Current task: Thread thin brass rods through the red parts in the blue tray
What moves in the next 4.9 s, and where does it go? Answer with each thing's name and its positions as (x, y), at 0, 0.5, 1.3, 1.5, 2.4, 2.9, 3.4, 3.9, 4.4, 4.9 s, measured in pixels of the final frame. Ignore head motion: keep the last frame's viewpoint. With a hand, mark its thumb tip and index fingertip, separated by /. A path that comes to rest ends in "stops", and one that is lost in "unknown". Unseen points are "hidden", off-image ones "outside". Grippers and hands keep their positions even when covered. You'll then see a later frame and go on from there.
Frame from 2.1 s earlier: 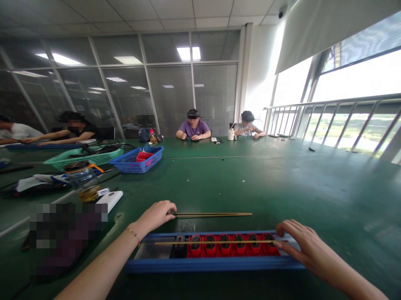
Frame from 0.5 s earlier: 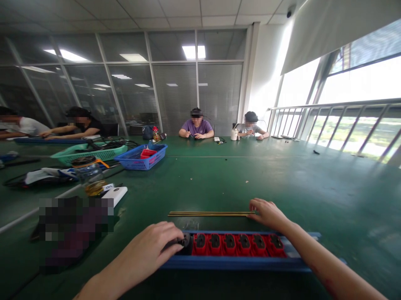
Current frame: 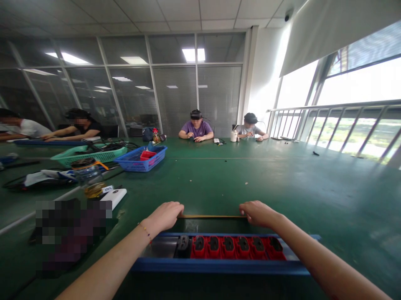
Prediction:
thin brass rod: (212, 217) (220, 214) (227, 241) (229, 244) (238, 245) (234, 245) (227, 244) (227, 244) (224, 243) (233, 235)
thin brass rod: (212, 217) (221, 213) (228, 239) (229, 242) (238, 242) (234, 242) (232, 241) (212, 220) (214, 216) (216, 216)
thin brass rod: (212, 216) (221, 212) (228, 238) (230, 238) (251, 213) (221, 218) (212, 217) (217, 217) stops
left hand: (175, 217)/(182, 217) (179, 215)/(182, 215) (185, 233)/(184, 235) (187, 236)/(185, 237) (186, 235)/(186, 231) (180, 236)/(175, 240) (177, 236)/(175, 243) (159, 195)/(161, 195) (174, 206)/(174, 208) (182, 215)/(180, 215)
right hand: (251, 217)/(243, 216) (264, 215)/(258, 214) (274, 237)/(275, 240) (274, 239)/(275, 239) (302, 210)/(304, 218) (264, 218)/(262, 219) (258, 219)/(250, 217) (265, 211)/(259, 209) (290, 247)/(285, 242) (290, 224)/(291, 233)

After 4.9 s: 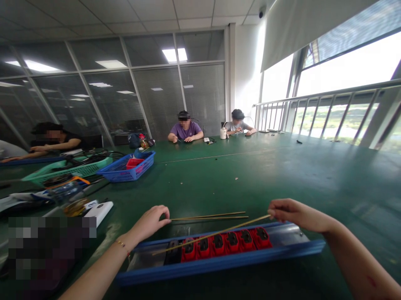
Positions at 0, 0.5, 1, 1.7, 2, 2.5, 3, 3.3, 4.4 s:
thin brass rod: (216, 233) (233, 210) (209, 222) (201, 219) (203, 219) (212, 228) (215, 237) (214, 240) (222, 241)
thin brass rod: (206, 216) (207, 218) (202, 219) (201, 219) (203, 218) (211, 226) (216, 235) (215, 238) (221, 239)
thin brass rod: (207, 218) (207, 218) (207, 218) (200, 218) (202, 219) (208, 224) (214, 234) (213, 236) (228, 207)
left hand: (171, 220)/(169, 221) (171, 223)/(170, 225) (163, 231)/(166, 225) (163, 224)/(170, 225) (161, 225)/(166, 225) (170, 241)/(175, 235) (165, 236)/(165, 242) (170, 239)/(170, 243) (163, 238)/(160, 249)
right hand: (271, 213)/(274, 221) (279, 188)/(279, 197) (252, 213)/(253, 214) (242, 211)/(236, 212) (244, 216)/(241, 217) (264, 212)/(260, 217) (269, 229)/(261, 226) (262, 229)/(263, 232) (269, 191)/(274, 203)

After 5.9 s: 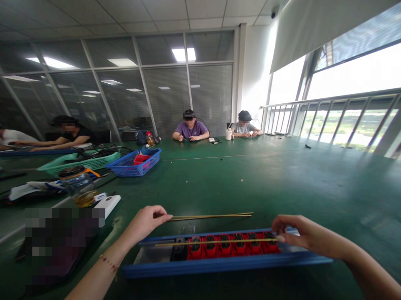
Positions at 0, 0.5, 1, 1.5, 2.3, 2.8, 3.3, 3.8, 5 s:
thin brass rod: (217, 242) (230, 231) (222, 218) (208, 219) (211, 212) (222, 240) (226, 242) (230, 242) (220, 243)
thin brass rod: (211, 216) (213, 218) (211, 217) (208, 218) (211, 211) (222, 238) (226, 240) (230, 239) (227, 233)
thin brass rod: (211, 217) (211, 217) (211, 217) (208, 216) (211, 211) (222, 236) (226, 236) (235, 224) (211, 217)
left hand: (173, 215)/(167, 221) (175, 221)/(171, 220) (168, 217)/(166, 221) (170, 225)/(178, 216) (173, 216)/(175, 217) (179, 236)/(177, 239) (179, 235)/(180, 239) (180, 237)/(181, 235) (166, 227)/(167, 231)
right hand: (279, 237)/(275, 235) (288, 213)/(292, 224) (265, 211)/(270, 218) (247, 214)/(245, 212) (257, 214)/(253, 216) (270, 232)/(270, 235) (270, 229)/(270, 232) (285, 204)/(291, 218) (255, 213)/(249, 212)

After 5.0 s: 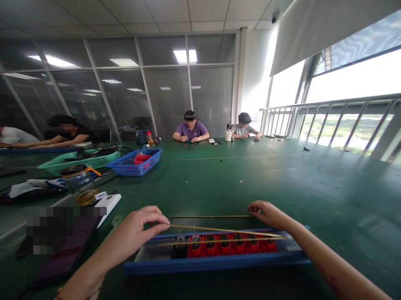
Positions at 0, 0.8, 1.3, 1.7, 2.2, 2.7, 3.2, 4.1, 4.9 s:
thin brass rod: (221, 242) (221, 242) (218, 241) (238, 209) (216, 220) (211, 219) (210, 216) (224, 238) (226, 238)
thin brass rod: (227, 231) (212, 217) (215, 217) (214, 218) (211, 218) (211, 217) (210, 215) (223, 237) (226, 237)
thin brass rod: (211, 217) (213, 215) (213, 215) (213, 215) (213, 215) (211, 215) (210, 214) (223, 235) (225, 236)
left hand: (169, 224)/(169, 228) (173, 219)/(172, 217) (179, 219)/(179, 219) (173, 219)/(176, 218) (173, 225)/(175, 217) (174, 219)/(178, 217) (172, 220)/(174, 221) (179, 235)/(180, 238) (181, 236)/(182, 240)
right hand: (254, 213)/(248, 212) (260, 210)/(256, 211) (279, 243)/(281, 246) (292, 199)/(293, 210) (257, 215)/(261, 221) (250, 217)/(241, 209) (252, 215)/(248, 216) (271, 231)/(266, 230) (268, 230)/(274, 239)

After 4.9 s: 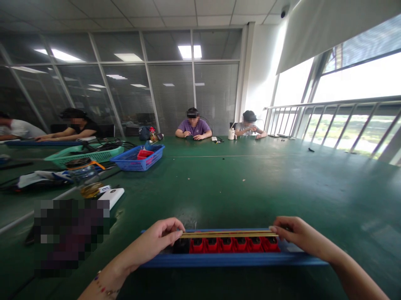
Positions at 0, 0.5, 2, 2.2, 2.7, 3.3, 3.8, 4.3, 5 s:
thin brass rod: (228, 236) (235, 236) (221, 236) (221, 236) (227, 227) (226, 213) (216, 212) (217, 214) (226, 232)
thin brass rod: (228, 235) (235, 235) (217, 212) (219, 211) (220, 211) (221, 211) (216, 211) (217, 213) (226, 231)
thin brass rod: (228, 233) (247, 205) (221, 209) (221, 209) (221, 209) (221, 209) (217, 209) (217, 212) (226, 230)
left hand: (184, 231)/(184, 236) (183, 231)/(185, 231) (179, 211)/(177, 214) (183, 211)/(181, 212) (183, 211)/(184, 212) (187, 213)/(184, 214) (181, 212)/(185, 212) (179, 215)/(181, 216) (180, 229)/(179, 233)
right hand: (272, 230)/(278, 239) (292, 198)/(296, 211) (266, 210)/(264, 213) (279, 228)/(275, 227) (286, 215)/(286, 225) (268, 210)/(270, 213) (253, 210)/(243, 205) (259, 214)/(254, 215) (275, 232)/(272, 231)

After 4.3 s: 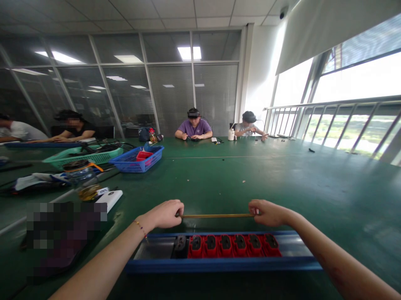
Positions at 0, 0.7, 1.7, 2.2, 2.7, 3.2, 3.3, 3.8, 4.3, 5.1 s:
thin brass rod: (217, 217) (225, 236) (236, 243) (236, 243) (224, 243) (221, 243) (221, 243) (221, 243) (221, 243) (235, 225)
thin brass rod: (217, 216) (226, 235) (236, 241) (235, 241) (226, 242) (227, 235) (222, 223) (220, 218) (218, 215) (214, 215)
thin brass rod: (217, 215) (225, 235) (230, 234) (253, 212) (216, 212) stops
left hand: (177, 218)/(180, 219) (178, 234)/(178, 237) (182, 239)/(182, 240) (181, 238)/(183, 236) (171, 239)/(170, 245) (168, 229)/(168, 232) (164, 221)/(165, 222) (181, 213)/(178, 216) (181, 214)/(184, 208) (175, 216)/(176, 216)
right hand: (259, 217)/(254, 218) (276, 236)/(273, 235) (277, 231)/(280, 239) (301, 206)/(305, 219) (259, 212)/(253, 211) (258, 211)/(252, 208) (261, 208)/(255, 206) (277, 205)/(270, 202) (281, 216)/(273, 213) (291, 205)/(293, 216)

